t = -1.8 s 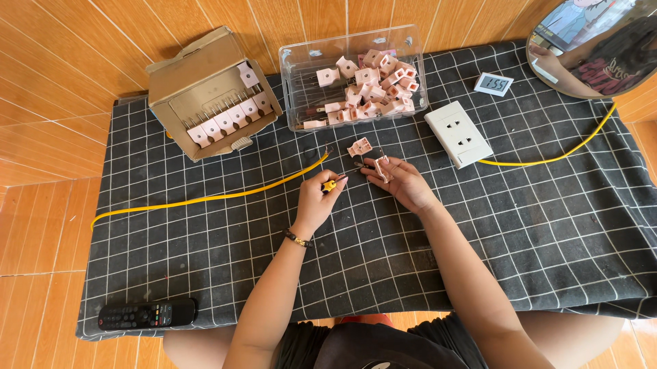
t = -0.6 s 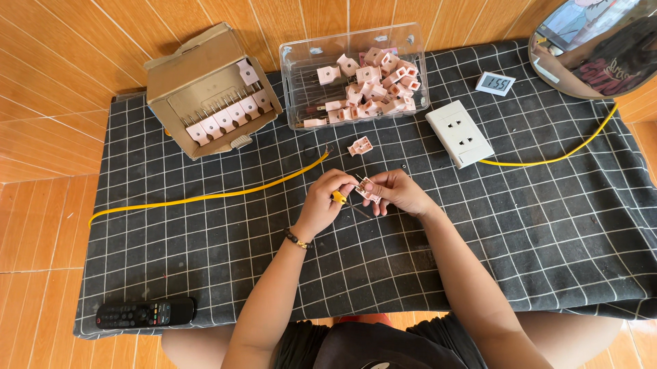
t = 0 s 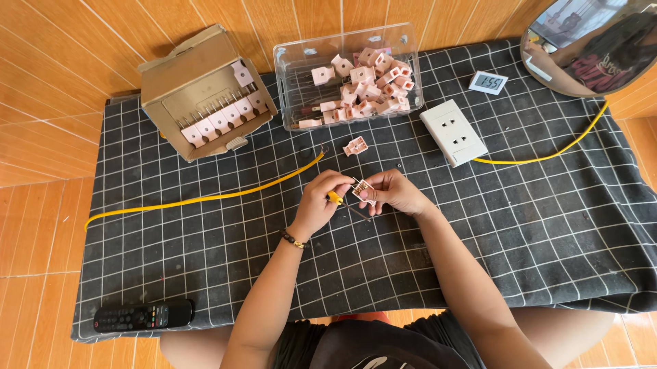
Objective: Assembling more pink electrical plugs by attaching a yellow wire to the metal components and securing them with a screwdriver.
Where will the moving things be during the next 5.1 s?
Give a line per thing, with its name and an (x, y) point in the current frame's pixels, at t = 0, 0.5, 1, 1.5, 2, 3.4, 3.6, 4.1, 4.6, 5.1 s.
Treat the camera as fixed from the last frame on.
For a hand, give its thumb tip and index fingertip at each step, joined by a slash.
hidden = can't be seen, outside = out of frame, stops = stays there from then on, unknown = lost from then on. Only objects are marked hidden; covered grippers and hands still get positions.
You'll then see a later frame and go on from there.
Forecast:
yellow and blue screwdriver: (338, 200) (334, 167) (340, 171) (340, 169) (339, 167) (342, 179) (344, 187) (335, 170) (333, 169) (338, 164)
pink plug body with metal prongs: (364, 192) (380, 167) (384, 159) (383, 159) (383, 159) (392, 151) (391, 152) (388, 157) (387, 156) (377, 161)
pink plug cover half: (355, 147) (355, 147) (355, 147) (355, 147) (355, 147) (370, 164) (373, 170) (375, 179) (372, 178) (367, 183)
left hand: (348, 184)/(354, 180) (329, 174)/(327, 160) (340, 183)/(337, 175) (340, 182)/(342, 176) (339, 180)/(342, 171) (342, 184)/(343, 178) (345, 190)/(347, 186) (326, 171)/(333, 164) (333, 186)/(337, 179) (357, 185)/(350, 175)
right hand: (357, 195)/(354, 194) (376, 163)/(371, 162) (377, 158)/(376, 153) (376, 159)/(379, 152) (376, 161)/(381, 154) (392, 149)/(382, 151) (393, 150)/(382, 152) (387, 155)/(377, 158) (390, 154)/(378, 155) (379, 161)/(369, 160)

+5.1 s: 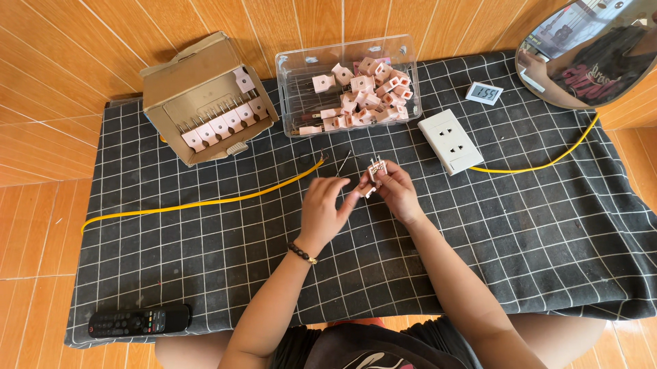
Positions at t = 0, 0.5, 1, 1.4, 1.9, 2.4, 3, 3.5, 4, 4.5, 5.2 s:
pink plug body with metal prongs: (377, 169) (368, 175) (366, 177) (359, 184) (375, 166) (388, 159) (381, 163) (373, 165) (357, 178) (354, 180) (350, 180)
pink plug cover half: (366, 191) (358, 190) (357, 183) (356, 184) (373, 164) (388, 157) (381, 161) (373, 164) (357, 178) (354, 178) (349, 179)
left hand: (357, 193)/(350, 183) (365, 201)/(353, 185) (357, 196)/(357, 179) (357, 197)/(359, 181) (350, 188)/(352, 176) (362, 172)/(365, 163) (350, 193)/(359, 184) (355, 184)/(356, 181) (355, 184)/(353, 180) (354, 185)/(340, 159) (350, 183)/(334, 160)
right hand: (378, 169)/(368, 168) (366, 174)/(357, 173) (370, 169)/(361, 172) (367, 172)/(353, 176) (374, 169)/(369, 161) (388, 159)/(382, 154) (381, 163)/(376, 157) (369, 173)/(370, 160) (355, 191)/(356, 173) (352, 192)/(353, 169) (397, 176)/(399, 169)

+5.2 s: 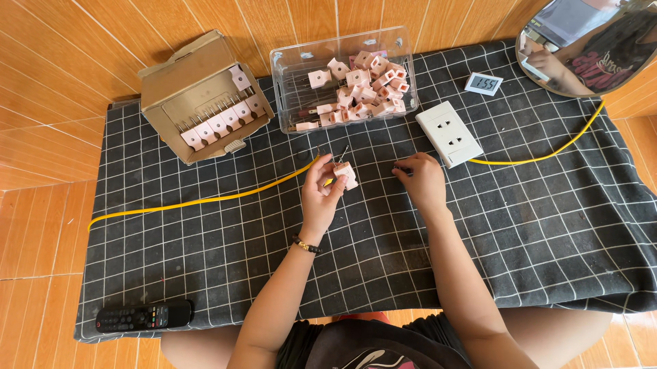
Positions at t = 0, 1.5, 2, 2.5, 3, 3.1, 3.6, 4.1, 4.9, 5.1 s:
yellow and blue screwdriver: (331, 179) (331, 179) (330, 181) (336, 179) (345, 190) (343, 190) (338, 188) (335, 185) (340, 187) (344, 189)
pink plug body with metal prongs: (346, 175) (351, 180) (381, 157) (396, 146) (392, 148) (392, 148) (389, 150) (387, 153) stops
pink plug cover half: (345, 174) (351, 179) (381, 156) (396, 145) (392, 148) (392, 148) (389, 150) (387, 153) stops
left hand: (345, 178)/(330, 155) (351, 182)/(340, 157) (328, 190)/(329, 174) (339, 180)/(334, 167) (352, 192)/(348, 181) (352, 191)/(348, 181) (348, 188)/(347, 185) (342, 181)/(345, 175) (346, 186)/(343, 181) (353, 190)/(350, 181)
right hand: (395, 170)/(396, 164) (353, 188)/(350, 180) (379, 162)/(381, 159) (393, 154)/(394, 148) (389, 157)/(391, 151) (388, 157)/(391, 151) (384, 159)/(389, 152) (380, 163)/(391, 155) stops

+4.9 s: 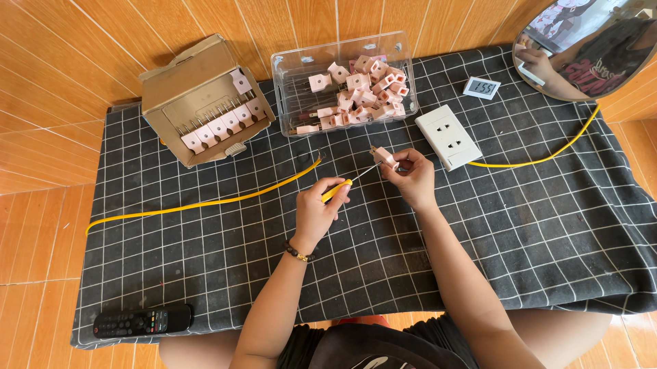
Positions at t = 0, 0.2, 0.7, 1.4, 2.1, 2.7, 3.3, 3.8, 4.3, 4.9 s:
left hand: (347, 187)/(344, 182) (354, 191)/(350, 183) (351, 192)/(346, 181) (354, 193)/(348, 182) (346, 185)/(347, 180) (343, 184)/(342, 172) (337, 182)/(339, 169) (338, 184)/(340, 170) (345, 184)/(347, 169) (345, 186)/(351, 173)

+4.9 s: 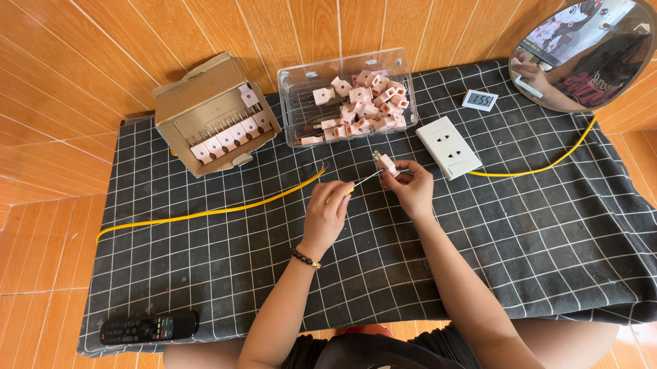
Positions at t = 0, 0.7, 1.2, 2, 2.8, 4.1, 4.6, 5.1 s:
yellow and blue screwdriver: (351, 188) (353, 187) (354, 191) (353, 189) (355, 192) (347, 206) stops
pink plug body with metal prongs: (387, 164) (389, 164) (389, 163) (387, 164) (388, 164) (246, 159) (232, 109) (236, 102)
pink plug cover half: (387, 164) (389, 164) (389, 163) (387, 164) (388, 164) (246, 159) (232, 109) (236, 102)
left hand: (348, 195)/(353, 182) (349, 195)/(356, 184) (349, 196)/(343, 177) (351, 195)/(350, 187) (354, 195)/(360, 191) (264, 156)/(255, 157) (238, 114)/(231, 110) (229, 118)/(221, 110)
right hand: (382, 175)/(390, 165) (384, 174)/(391, 164) (383, 174)/(391, 164) (382, 174)/(390, 163) (383, 174)/(392, 163) (346, 206)/(345, 195) (350, 207)/(348, 200) (350, 207)/(347, 201)

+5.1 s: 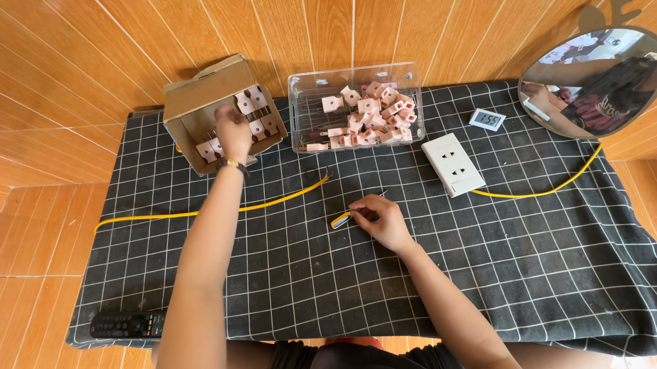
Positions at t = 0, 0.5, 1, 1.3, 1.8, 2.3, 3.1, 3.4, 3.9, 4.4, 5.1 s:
yellow and blue screwdriver: (350, 213) (349, 211) (354, 212) (364, 208) (341, 175) (351, 186) stops
whole pink plug: (332, 104) (334, 101) (369, 148) (386, 177) (407, 166) (399, 169) stops
left hand: (238, 116)/(231, 108) (325, 110)/(327, 104) (370, 161)/(366, 145) (373, 206)/(367, 190) (340, 183)/(337, 172) (349, 195)/(349, 182) (351, 196)/(355, 186) (351, 197)/(358, 189) (347, 193)/(352, 186) (347, 192)/(351, 185) (340, 189)/(347, 184)
right hand: (351, 213)/(349, 207) (350, 211)/(349, 205) (378, 188)/(376, 169) (393, 176)/(383, 172) (415, 172)/(403, 156) (407, 176)/(396, 160) (407, 177)/(393, 159) (406, 176)/(392, 160) (394, 178)/(394, 164) (394, 180)/(395, 164) (400, 175)/(395, 162)

